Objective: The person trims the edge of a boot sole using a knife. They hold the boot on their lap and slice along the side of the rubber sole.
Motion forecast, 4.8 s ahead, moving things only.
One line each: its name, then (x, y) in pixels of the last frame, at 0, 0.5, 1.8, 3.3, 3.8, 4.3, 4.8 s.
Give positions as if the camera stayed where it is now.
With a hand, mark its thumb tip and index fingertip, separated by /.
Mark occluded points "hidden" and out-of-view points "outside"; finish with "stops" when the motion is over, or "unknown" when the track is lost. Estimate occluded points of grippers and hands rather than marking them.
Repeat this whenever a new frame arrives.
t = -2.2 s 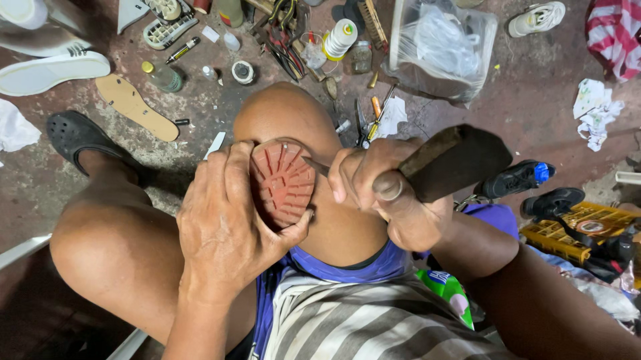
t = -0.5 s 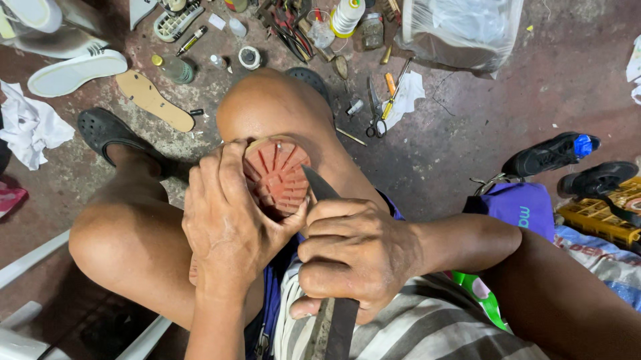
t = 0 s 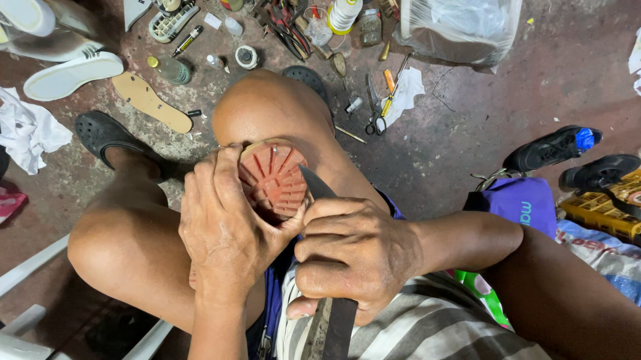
tan boot with red rubber sole: (261, 192) (261, 193) (264, 194) (257, 194) (263, 194) (271, 200) (259, 218)
curved steel cobbler's knife: (337, 275) (332, 277) (357, 234) (435, 167) (424, 168) (393, 148) (444, 170)
left hand: (309, 197)/(234, 144) (310, 198)/(234, 145) (309, 194)/(237, 144) (285, 186)/(241, 144) (293, 184)/(244, 143) (305, 190)/(258, 150) (286, 242)/(246, 157)
right hand: (294, 325)/(320, 279) (298, 320)/(318, 281) (327, 256)/(334, 249) (423, 183)/(399, 196) (400, 188)/(388, 200) (382, 156)/(364, 187) (439, 167)/(407, 204)

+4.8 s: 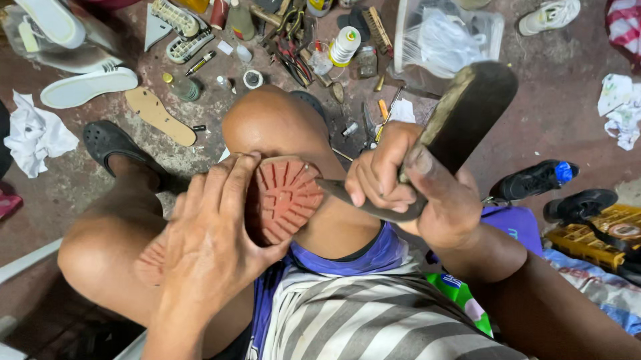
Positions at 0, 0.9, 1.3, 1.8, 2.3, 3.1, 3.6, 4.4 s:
tan boot with red rubber sole: (255, 215) (229, 212) stops
curved steel cobbler's knife: (426, 165) (409, 183) (405, 183) (399, 173) (395, 171) (368, 159) (401, 193) (414, 185)
left hand: (280, 242)/(246, 156) (297, 231)/(252, 149) (298, 232)/(250, 151) (300, 227)/(250, 153) (304, 227)/(252, 154) stops
right hand: (420, 160)/(394, 199) (400, 200)/(384, 214) (393, 196)/(380, 216) (383, 181)/(373, 206) (379, 181)/(369, 204) (348, 175)/(355, 199) (395, 215)/(378, 227) (405, 200)/(387, 222)

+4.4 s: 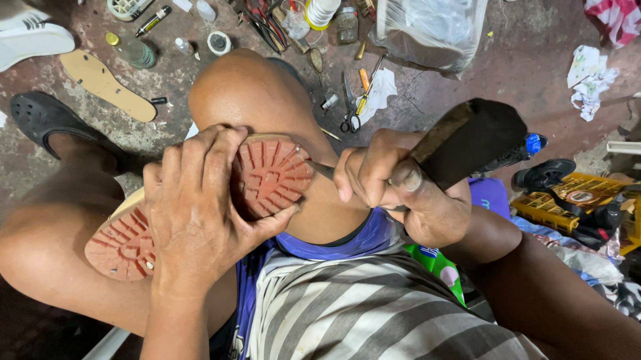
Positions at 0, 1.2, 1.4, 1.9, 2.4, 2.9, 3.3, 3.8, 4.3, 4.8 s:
curved steel cobbler's knife: (421, 162) (394, 143) (385, 138) (390, 157) (336, 281) (325, 276) (321, 276) (321, 276) (316, 277) (302, 275)
left hand: (293, 207)/(239, 131) (296, 205)/(235, 127) (293, 206)/(233, 129) (287, 203)/(232, 130) (289, 200)/(229, 132) (289, 202)/(230, 134) (290, 202)/(230, 134) (290, 202)/(230, 133) (291, 204)/(233, 139) (294, 215)/(228, 138)
right hand: (415, 178)/(387, 202) (385, 160)/(365, 180) (377, 148)/(361, 179) (384, 181)/(357, 198) (302, 328)/(323, 284) (293, 323)/(305, 279) (291, 320)/(302, 282) (291, 319)/(302, 281) (319, 316)/(302, 283) (284, 310)/(293, 285)

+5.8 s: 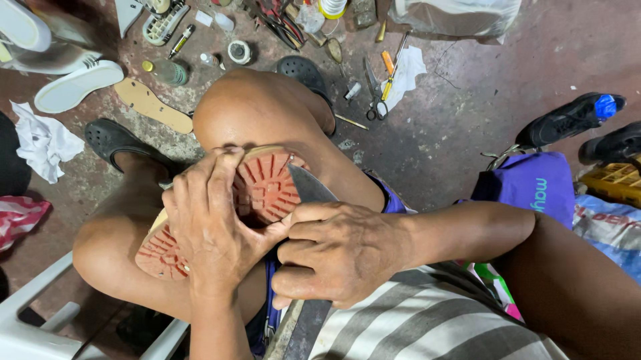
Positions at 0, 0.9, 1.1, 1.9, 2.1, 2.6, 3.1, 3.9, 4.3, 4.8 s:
tan boot with red rubber sole: (228, 205) (228, 205) (228, 205) (232, 205) (230, 205) (230, 203) (232, 205) (232, 206) (221, 201) (222, 192)
curved steel cobbler's knife: (312, 274) (324, 273) (322, 273) (390, 166) (413, 154) (398, 155) (381, 164) (419, 83) (429, 85) (439, 138)
left hand: (304, 205)/(235, 147) (299, 202)/(233, 149) (300, 202)/(235, 151) (302, 204)/(240, 150) (300, 205)/(238, 144) (299, 207)/(237, 142) (305, 208)/(242, 145) (306, 224)/(242, 147) (298, 195)/(287, 163) (268, 243)/(293, 239)
right hand: (285, 310)/(296, 283) (298, 318)/(309, 282) (305, 306)/(305, 282) (355, 184)/(351, 206) (397, 172)/(379, 192) (384, 175)/(369, 194) (351, 180)/(353, 206) (428, 21)/(417, 83) (442, 40)/(423, 87) (462, 130)/(424, 155)

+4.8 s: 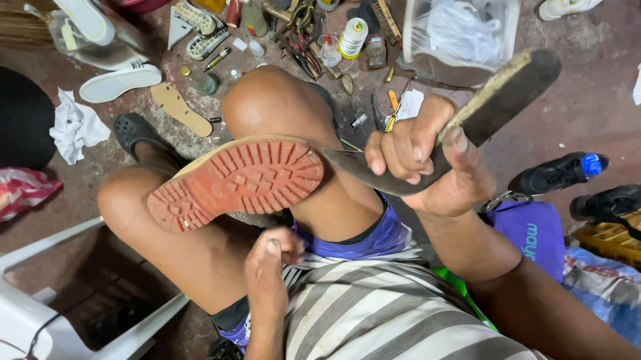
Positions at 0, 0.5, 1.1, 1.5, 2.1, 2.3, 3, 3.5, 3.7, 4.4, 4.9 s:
tan boot with red rubber sole: (236, 184) (237, 181) (222, 175) (222, 170) stops
curved steel cobbler's knife: (445, 145) (409, 170) (431, 153) (405, 169) (413, 162) (406, 161) (401, 159) (400, 162) (397, 168) (395, 176) (393, 138)
left hand: (270, 238)/(292, 241) (281, 191)/(269, 180) (274, 196)/(247, 171) (264, 192)/(267, 169) (289, 187)/(292, 180) (291, 185)/(293, 178) (292, 185)/(297, 183) (294, 181)/(299, 182) (293, 182)/(297, 180) (299, 188)/(305, 187) (296, 188)/(295, 182)
right hand: (464, 137)/(430, 160) (445, 176)/(385, 161) (450, 151)/(414, 157) (415, 173)/(388, 173) (420, 166)/(391, 172) (410, 166)/(384, 174) (397, 158)/(375, 170) (392, 167)/(375, 183) (390, 170)/(373, 181) (387, 185)/(372, 196) (404, 125)/(372, 155)

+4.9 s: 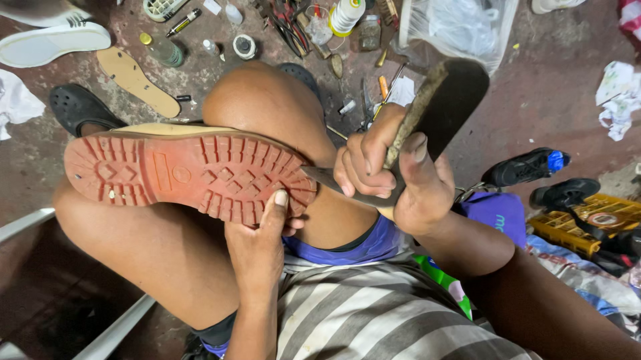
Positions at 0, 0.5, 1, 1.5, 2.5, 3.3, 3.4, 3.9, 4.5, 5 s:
curved steel cobbler's knife: (409, 158) (415, 199) (404, 185) (398, 181) (404, 165) (419, 216) (468, 241) (414, 210) (405, 201) (390, 197)
left hand: (279, 194)/(277, 185) (280, 187)/(280, 181) (280, 187)/(282, 183) (282, 189)/(280, 183) (286, 195)/(283, 186) (282, 199)/(282, 191) (284, 207)/(276, 195) (282, 208)/(279, 201) (281, 209)/(274, 197) (284, 202)/(280, 198)
right hand: (428, 148)/(379, 172) (424, 223)/(400, 232) (407, 200)/(376, 209) (394, 192)/(371, 201) (408, 169)/(380, 188) (471, 244)/(411, 241) (536, 261)/(441, 263) (437, 221)/(395, 234) (416, 211)/(387, 222) (382, 209)/(366, 218)

